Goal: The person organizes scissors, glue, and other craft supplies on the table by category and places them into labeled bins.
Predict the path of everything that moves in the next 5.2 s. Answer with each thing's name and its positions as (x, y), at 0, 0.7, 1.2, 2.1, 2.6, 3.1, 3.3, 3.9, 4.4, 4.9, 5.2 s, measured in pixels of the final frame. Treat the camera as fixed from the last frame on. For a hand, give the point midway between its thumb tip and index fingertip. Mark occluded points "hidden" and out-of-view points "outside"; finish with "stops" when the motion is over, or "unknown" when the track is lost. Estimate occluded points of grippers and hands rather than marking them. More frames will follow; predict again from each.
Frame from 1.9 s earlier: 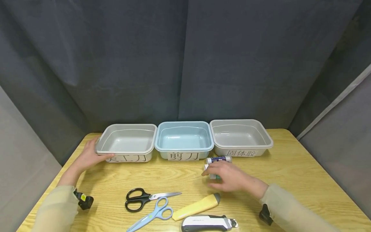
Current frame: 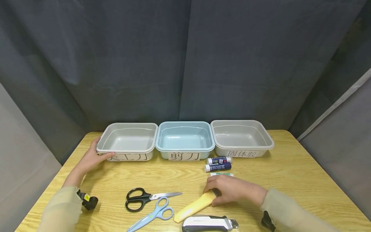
yellow utility knife: (196, 206) (188, 195) (177, 188) (161, 171) (156, 159) (152, 149) (151, 146) (149, 142) (145, 142) (141, 141) (137, 141)
right hand: (212, 197) (205, 185) (194, 179) (180, 166) (176, 157) (172, 149) (171, 146) (167, 142) (162, 142) (158, 141) (154, 141)

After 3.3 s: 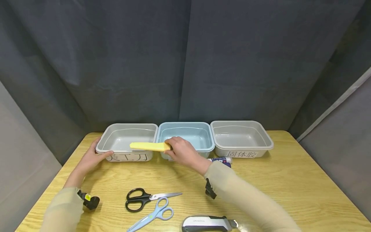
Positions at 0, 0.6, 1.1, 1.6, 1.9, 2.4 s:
yellow utility knife: (151, 146) (149, 142) (145, 142) (141, 141) (138, 141) (136, 142)
right hand: (171, 147) (167, 143) (162, 142) (158, 141) (154, 141) (151, 141)

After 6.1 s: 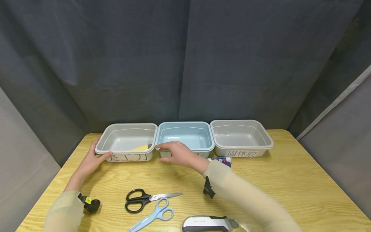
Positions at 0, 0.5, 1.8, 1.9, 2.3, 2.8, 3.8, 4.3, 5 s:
white and black utility knife: (209, 224) (209, 224) (209, 224) (209, 224) (209, 224) (209, 224) (208, 221) (206, 219) (199, 209)

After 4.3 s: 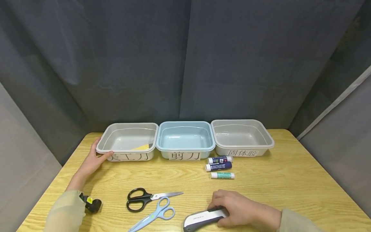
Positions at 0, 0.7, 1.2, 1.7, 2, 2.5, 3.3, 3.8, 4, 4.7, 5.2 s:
white and black utility knife: (207, 218) (200, 208) (194, 198) (188, 182) (183, 175) (177, 169) (164, 157) (157, 154) (154, 151) (146, 145) (144, 141)
right hand: (216, 214) (209, 204) (204, 192) (199, 179) (194, 173) (188, 166) (176, 156) (169, 153) (167, 151) (159, 144) (158, 141)

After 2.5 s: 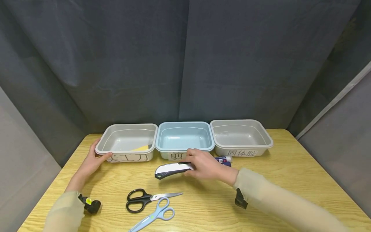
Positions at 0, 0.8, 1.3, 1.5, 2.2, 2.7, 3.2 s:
white and black utility knife: (176, 169) (164, 158) (157, 154) (154, 151) (145, 146) (143, 141) (142, 140)
right hand: (187, 167) (175, 157) (169, 153) (166, 151) (158, 145) (157, 142) (155, 139)

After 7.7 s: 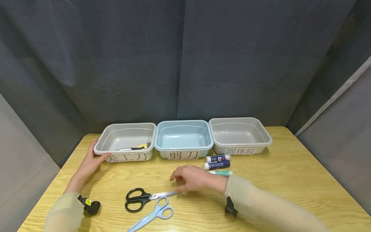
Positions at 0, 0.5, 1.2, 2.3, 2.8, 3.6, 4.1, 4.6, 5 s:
black-handled scissors: (150, 197) (150, 197) (150, 197) (153, 195) (154, 192) (160, 191) (162, 190) (165, 185) (168, 174)
right hand: (179, 184) (181, 195) (178, 192) (175, 187) (176, 185) (181, 182) (180, 183) (180, 179) (183, 170)

